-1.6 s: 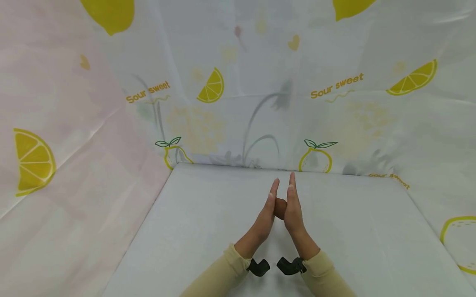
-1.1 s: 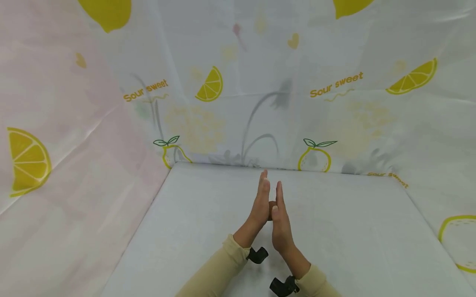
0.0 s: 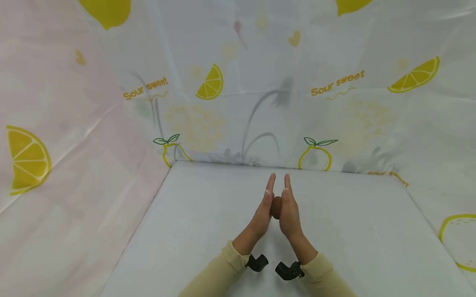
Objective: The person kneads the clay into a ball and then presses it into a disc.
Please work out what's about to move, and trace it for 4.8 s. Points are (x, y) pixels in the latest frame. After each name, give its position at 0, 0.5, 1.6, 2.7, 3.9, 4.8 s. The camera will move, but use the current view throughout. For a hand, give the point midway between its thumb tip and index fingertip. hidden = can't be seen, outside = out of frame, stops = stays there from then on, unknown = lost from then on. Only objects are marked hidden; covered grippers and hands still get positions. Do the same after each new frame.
left hand: (267, 182) (262, 176) (264, 176) (264, 175) stops
right hand: (282, 182) (271, 194) (271, 194) (275, 192) (272, 193) (268, 197)

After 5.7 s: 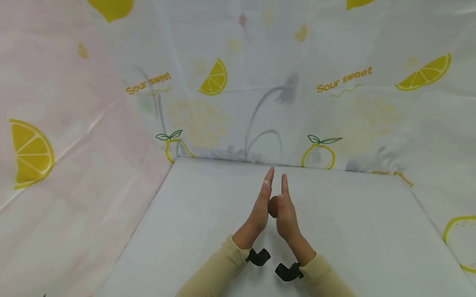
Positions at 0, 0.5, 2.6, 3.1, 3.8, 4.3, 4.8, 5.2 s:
right hand: (278, 186) (278, 190) (276, 194) (287, 174) (269, 198) (285, 175) (271, 196) (284, 179)

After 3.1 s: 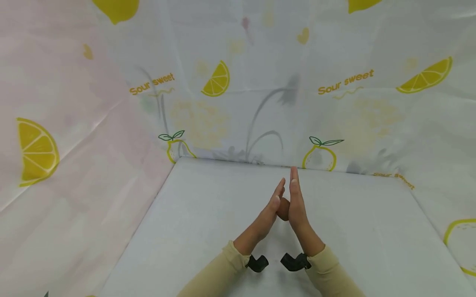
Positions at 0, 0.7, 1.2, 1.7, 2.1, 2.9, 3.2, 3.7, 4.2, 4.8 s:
brown clay lump: (283, 209) (271, 211) (281, 209) (273, 209) (278, 211) (271, 212) (277, 214) (273, 211) (278, 213) (274, 210)
left hand: (276, 185) (266, 176) (273, 184) (269, 178) (274, 185) (267, 176) (274, 185) (267, 176) (275, 183) (270, 172)
right hand: (289, 175) (271, 198) (287, 176) (273, 196) (286, 179) (270, 199) (281, 182) (277, 191) (282, 183) (277, 192)

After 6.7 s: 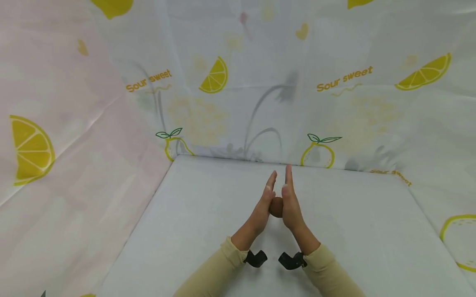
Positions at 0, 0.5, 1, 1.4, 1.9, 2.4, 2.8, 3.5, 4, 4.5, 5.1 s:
left hand: (268, 178) (264, 173) (268, 178) (266, 170) (269, 182) (264, 168) (269, 179) (266, 170) (270, 181) stops
right hand: (282, 177) (273, 190) (287, 176) (277, 191) (286, 172) (275, 189) (281, 179) (273, 192) (286, 176) (281, 179) (280, 180)

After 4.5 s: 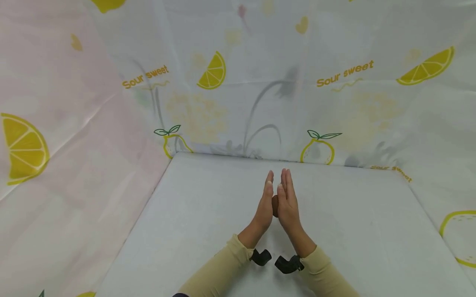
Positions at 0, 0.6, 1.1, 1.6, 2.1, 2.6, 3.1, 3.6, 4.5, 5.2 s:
brown clay lump: (276, 205) (277, 205) (282, 206) (287, 208) (293, 210) hidden hidden hidden hidden hidden
left hand: (267, 177) (267, 179) (274, 186) (276, 192) (276, 194) (274, 198) (274, 198) (275, 197) (264, 194) (254, 192)
right hand: (280, 177) (280, 177) (286, 180) (291, 184) (294, 187) (294, 189) (290, 194) (286, 194) stops

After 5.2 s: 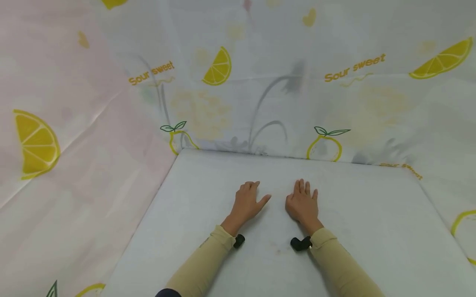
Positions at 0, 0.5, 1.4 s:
left hand: (260, 189) (253, 187) (243, 185)

